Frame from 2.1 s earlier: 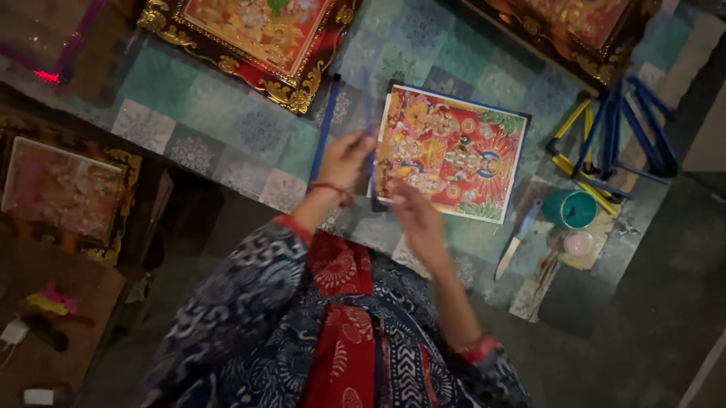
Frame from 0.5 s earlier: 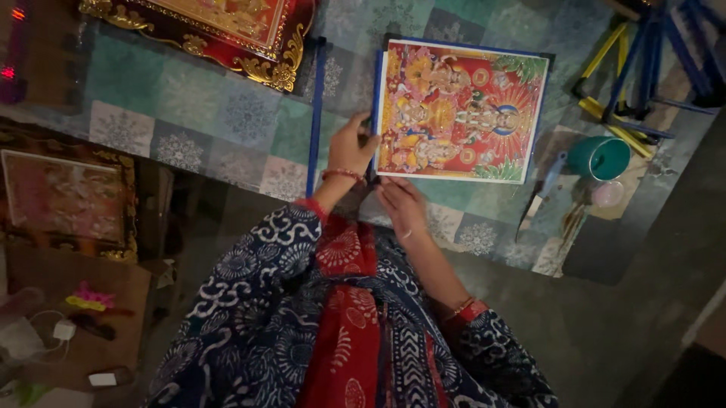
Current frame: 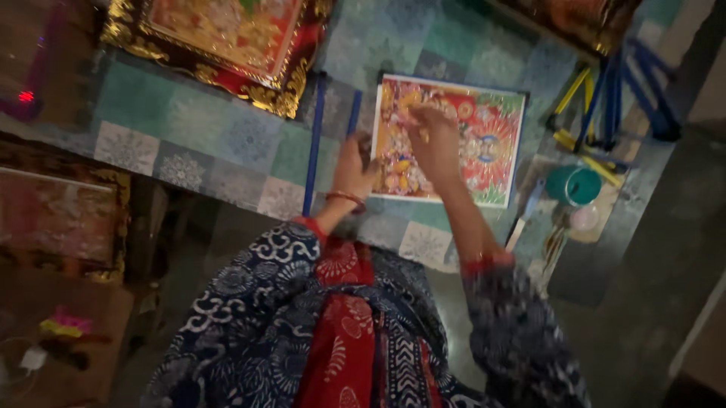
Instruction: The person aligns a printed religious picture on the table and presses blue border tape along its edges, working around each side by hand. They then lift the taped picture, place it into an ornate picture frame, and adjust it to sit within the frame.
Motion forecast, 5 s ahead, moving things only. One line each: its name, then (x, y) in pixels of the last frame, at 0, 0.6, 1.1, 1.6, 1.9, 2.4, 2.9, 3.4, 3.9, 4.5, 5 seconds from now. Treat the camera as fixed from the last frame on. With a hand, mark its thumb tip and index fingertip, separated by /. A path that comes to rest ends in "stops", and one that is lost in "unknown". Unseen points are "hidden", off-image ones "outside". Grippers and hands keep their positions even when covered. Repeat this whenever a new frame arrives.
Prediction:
short blue border strip: (352, 134) (359, 109) (359, 109) (359, 109) (359, 109) (368, 98) (381, 103) (389, 93) (396, 100) (397, 102) (392, 106)
left hand: (380, 156)/(366, 128) (386, 186)/(400, 155) (395, 155)/(379, 114) (396, 114)/(396, 103) (396, 115)/(394, 104) (365, 108)/(353, 94) (384, 110)/(376, 102) (390, 93)/(388, 76) (400, 94)/(393, 83) (402, 94)/(399, 79) (402, 89)/(401, 74)
right hand: (411, 127)/(415, 114) (387, 106)/(405, 61) (408, 73)/(412, 78) (414, 60)/(416, 66) (416, 58)/(414, 59) (418, 60)/(420, 63) (419, 58)/(419, 60) (418, 54)/(417, 57) stops

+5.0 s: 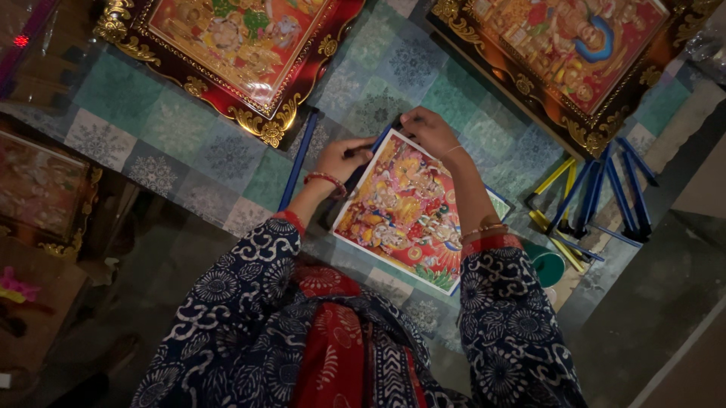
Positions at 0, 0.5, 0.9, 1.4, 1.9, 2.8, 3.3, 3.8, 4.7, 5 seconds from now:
short blue border strip: (360, 170) (361, 172) (364, 172) (362, 171) (336, 178) (336, 179) (345, 167) (364, 156) stops
left hand: (376, 152)/(379, 136) (375, 156)/(377, 140) (374, 160)/(377, 141) (377, 153)/(381, 134) (340, 197)/(334, 165) (338, 246)/(346, 228) (357, 159)/(351, 140) (370, 150)/(369, 139) (380, 146)/(378, 130) (378, 147)/(378, 136)
right hand: (400, 117)/(402, 121) (403, 117)/(403, 122) (403, 117)/(403, 121) (403, 116)/(403, 122) (400, 134)/(405, 125) (400, 132)/(405, 123) (407, 120)/(404, 122) (411, 119)/(409, 122) (415, 120)/(412, 121) (408, 124)/(409, 124)

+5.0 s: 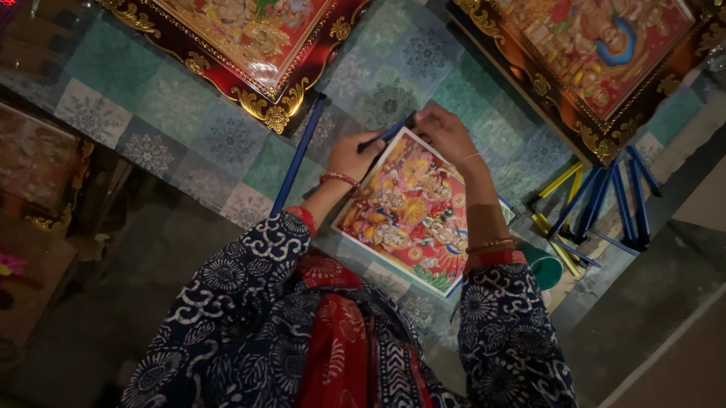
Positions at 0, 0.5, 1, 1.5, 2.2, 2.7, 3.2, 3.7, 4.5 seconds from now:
short blue border strip: (362, 151) (359, 151) (367, 163) (367, 170) stops
left hand: (382, 142)/(382, 130) (376, 146)/(376, 134) (381, 151)/(384, 138) (383, 156)/(387, 142) (387, 150)/(389, 138) (384, 151)/(389, 140) (386, 153)/(391, 132) (388, 148)/(398, 126) (385, 156)/(393, 133)
right hand: (415, 120)/(415, 120) (411, 119)/(413, 119) (413, 135)/(420, 121) stops

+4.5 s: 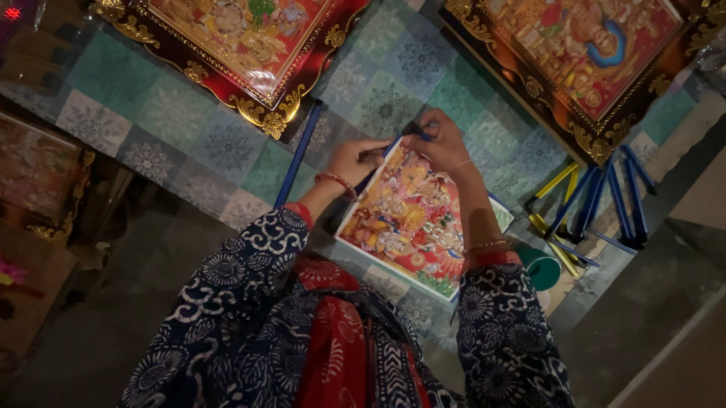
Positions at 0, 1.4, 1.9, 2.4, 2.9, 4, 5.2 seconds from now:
religious picture with blue edging: (423, 218) (431, 220) (433, 219) (434, 220) (434, 221) (440, 224) (441, 225)
short blue border strip: (368, 178) (373, 188) (374, 187) (374, 189) (373, 190) (379, 197) (379, 198)
left hand: (384, 160)/(391, 137) (392, 164)/(397, 152) (392, 163)/(398, 149) (394, 164)/(396, 150) (395, 168)/(397, 150) (398, 177)/(399, 157) (399, 178)/(402, 159)
right hand: (407, 140)/(423, 125) (414, 149)/(421, 130) (413, 146)/(421, 128) (413, 147)/(421, 128) (412, 147)/(426, 127) (417, 149)/(410, 137) (415, 142)/(411, 135)

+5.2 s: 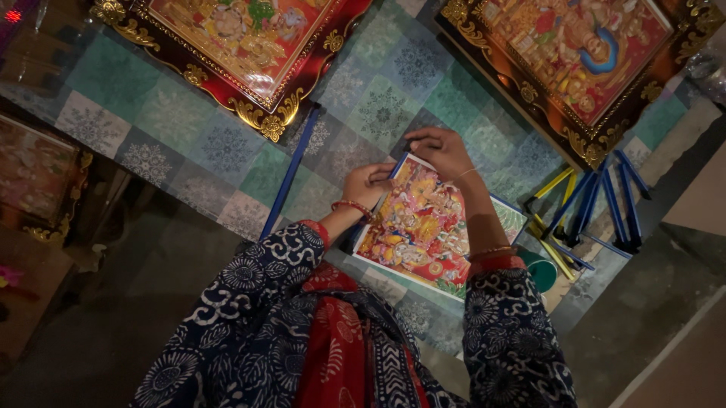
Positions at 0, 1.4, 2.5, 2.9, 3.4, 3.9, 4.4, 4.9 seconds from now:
religious picture with blue edging: (438, 227) (437, 232) (430, 247) (421, 239) (416, 233) (413, 230) (424, 218) (422, 215)
short blue border strip: (377, 201) (376, 203) (367, 218) (360, 209) (356, 190) (360, 188) (363, 189) (362, 182)
left hand: (396, 181)/(400, 162) (394, 181)/(396, 165) (341, 260)/(347, 234) (335, 252)/(337, 224) (329, 233)/(326, 209) (323, 233)/(328, 215) (325, 233)/(330, 216) (329, 231)/(329, 213)
right hand: (412, 146)/(408, 138) (412, 172)/(406, 147) (418, 299)/(482, 295) (413, 294)/(474, 288) (344, 253)/(351, 237) (335, 241)/(336, 235) (442, 280)/(470, 278) (440, 276)/(468, 274)

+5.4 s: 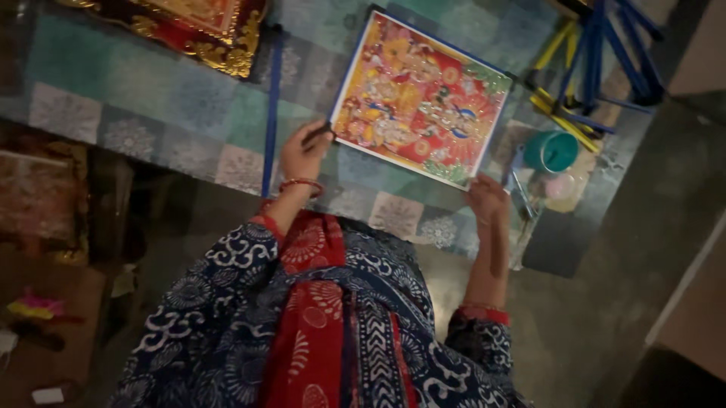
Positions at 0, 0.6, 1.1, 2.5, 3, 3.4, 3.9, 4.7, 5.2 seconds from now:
short blue border strip: (351, 70) (348, 69) (357, 68) (354, 57) stops
long blue border strip: (272, 112) (272, 112) (272, 112) (269, 113) (329, 181) (380, 180) (402, 178) (399, 174) (405, 182)
left hand: (330, 135)/(323, 121) (327, 131)/(319, 116) (331, 130)/(327, 117) (273, 135)/(256, 127) (302, 184)/(308, 174) (366, 178)/(378, 174) (399, 179)/(405, 174) (357, 142)/(347, 93) (371, 145)/(367, 81)
right hand: (475, 180)/(475, 168) (472, 188)/(470, 176) (490, 181)/(485, 171) (487, 186)/(494, 181) (432, 197)/(429, 182) (451, 210)/(450, 201) (466, 203)/(467, 197) (462, 186)/(476, 181) (463, 186)/(466, 176)

